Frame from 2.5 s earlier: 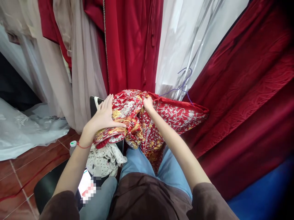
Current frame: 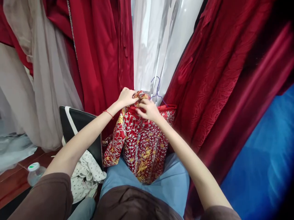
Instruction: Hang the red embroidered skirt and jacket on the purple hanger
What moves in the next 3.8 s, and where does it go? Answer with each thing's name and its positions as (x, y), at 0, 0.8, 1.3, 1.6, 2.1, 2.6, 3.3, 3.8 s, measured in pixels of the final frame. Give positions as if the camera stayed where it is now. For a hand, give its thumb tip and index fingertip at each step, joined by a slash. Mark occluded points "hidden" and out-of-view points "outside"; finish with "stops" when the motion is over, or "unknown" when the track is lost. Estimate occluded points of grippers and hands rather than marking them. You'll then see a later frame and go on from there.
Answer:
red and gold embroidered jacket: (117, 134) (111, 132) (114, 130) (114, 134) (113, 136) (115, 132) (147, 98) (153, 103)
left hand: (139, 98)/(135, 100) (142, 103)/(139, 103) (152, 109)/(150, 109) (152, 111)/(148, 111) (142, 105)/(136, 108) (140, 107)/(138, 108) (138, 86)/(137, 88) (153, 96)/(146, 97)
right hand: (139, 108)/(139, 107) (158, 104)/(160, 107) (154, 110)/(154, 114) (154, 111)/(152, 114) (155, 108)/(158, 110) (162, 107)/(164, 108) (164, 96)/(167, 100) (161, 104)/(163, 104)

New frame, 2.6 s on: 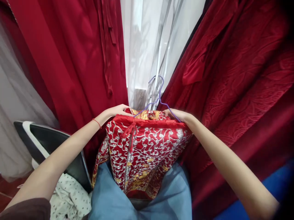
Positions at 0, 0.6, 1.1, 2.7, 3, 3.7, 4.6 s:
red and gold embroidered jacket: (102, 153) (143, 105) (151, 111) (149, 110) (146, 108) (123, 112) (100, 176)
left hand: (134, 116)/(132, 116) (130, 89)/(129, 91) (151, 101)/(142, 104) (139, 113)/(133, 115) unknown
right hand: (162, 115)/(165, 116) (166, 102)/(170, 107) (161, 112)/(164, 110) (157, 98)/(159, 102) (155, 99)/(157, 102) (154, 99)/(158, 104) (175, 108)/(176, 113)

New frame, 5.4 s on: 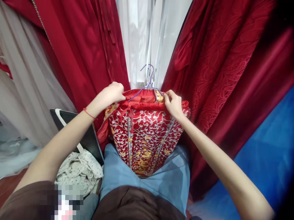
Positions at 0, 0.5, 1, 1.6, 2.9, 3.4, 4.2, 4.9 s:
red and gold embroidered jacket: (109, 117) (113, 111) (113, 121) (116, 123) (120, 115) (121, 116) (120, 118) (121, 116)
left hand: (125, 102)/(121, 101) (146, 101)/(146, 104) (128, 114)/(124, 111) (140, 121)/(136, 126) (160, 95)/(156, 95) (158, 94)/(156, 96) (165, 96)/(156, 98) (158, 99)/(156, 94)
right hand: (163, 93)/(164, 98) (164, 92)/(163, 98) (160, 97)/(157, 100) (160, 97)/(159, 100) (163, 92)/(163, 92) (164, 104)/(168, 105) (158, 105)/(161, 104) (174, 124)/(170, 120)

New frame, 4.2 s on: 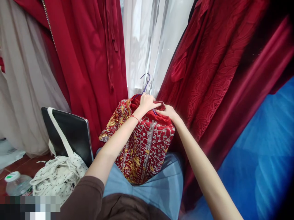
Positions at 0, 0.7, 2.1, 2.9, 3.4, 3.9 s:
red and gold embroidered jacket: (117, 121) (119, 119) (136, 128) (135, 131) (137, 130) (138, 128)
left hand: (162, 103)/(153, 104) (155, 105)/(154, 100) (153, 99)/(151, 99) (136, 101)/(131, 99) (129, 95)/(127, 100) unknown
right hand: (155, 110)/(157, 110) (169, 130)/(166, 126) (161, 149)/(159, 150) (157, 112)/(160, 111) (163, 95)/(161, 102) (166, 94)/(164, 100)

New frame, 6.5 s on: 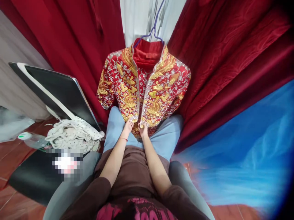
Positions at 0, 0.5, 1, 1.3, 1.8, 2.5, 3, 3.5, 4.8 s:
left hand: (131, 119)/(133, 119) (137, 121)/(137, 120) (139, 124)/(138, 122) (138, 123)/(138, 123) (139, 125)/(139, 124) (139, 126)/(139, 125) (139, 126)/(139, 125) (140, 126)/(139, 125) (139, 124)/(138, 127)
right hand: (141, 122)/(141, 124) (140, 124)/(142, 124) (140, 125)/(142, 126) (140, 125)/(141, 125) (140, 125)/(141, 126) (140, 126)/(142, 126) (140, 126)/(141, 126) (140, 125)/(142, 126) (137, 126)/(137, 130)

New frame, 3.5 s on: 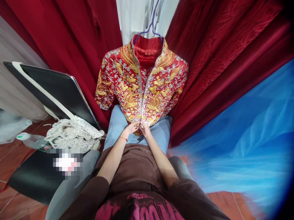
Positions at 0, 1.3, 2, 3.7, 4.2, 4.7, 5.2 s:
left hand: (139, 122)/(139, 122) (138, 120)/(138, 124) (138, 122)/(137, 120) (139, 122)/(138, 120) (139, 122)/(138, 123) (139, 121)/(138, 121) (143, 110)/(141, 110)
right hand: (140, 122)/(141, 122) (136, 123)/(136, 127) (140, 122)/(140, 125) unknown

